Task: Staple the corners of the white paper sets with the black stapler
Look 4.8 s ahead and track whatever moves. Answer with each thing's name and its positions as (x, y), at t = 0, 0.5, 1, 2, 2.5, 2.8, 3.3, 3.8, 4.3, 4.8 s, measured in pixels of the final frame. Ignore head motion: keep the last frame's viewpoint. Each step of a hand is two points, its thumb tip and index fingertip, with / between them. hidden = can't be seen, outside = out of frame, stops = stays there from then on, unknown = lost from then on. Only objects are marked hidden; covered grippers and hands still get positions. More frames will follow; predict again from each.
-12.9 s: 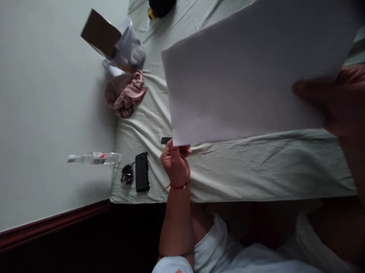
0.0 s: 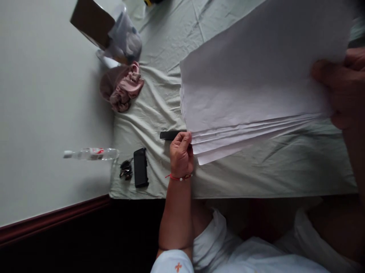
stack of white paper sheets: (259, 82) (260, 83) (247, 95) (239, 91) (246, 102) (244, 100) (241, 99) (244, 86) (248, 96) (245, 96)
left hand: (189, 130)/(188, 140) (192, 130)/(193, 138) (179, 132)/(180, 131) (156, 142)/(170, 140) (191, 151)/(181, 140) (197, 152)/(188, 144) (192, 137)/(189, 134) (195, 145)/(187, 135) (200, 143)/(197, 142) (188, 137)/(187, 138)

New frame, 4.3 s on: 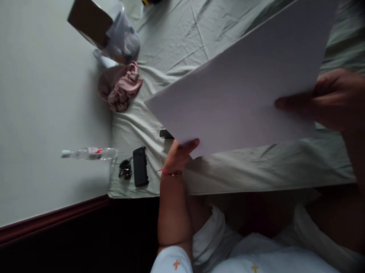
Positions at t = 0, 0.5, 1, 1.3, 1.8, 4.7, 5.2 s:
stack of white paper sheets: (245, 93) (243, 93) (241, 93) (238, 93) (238, 96) (234, 109) (251, 75)
left hand: (200, 139)/(196, 139) (187, 134)/(187, 135) (167, 134)/(168, 130) (172, 135)/(174, 128) (175, 134)/(177, 128) unknown

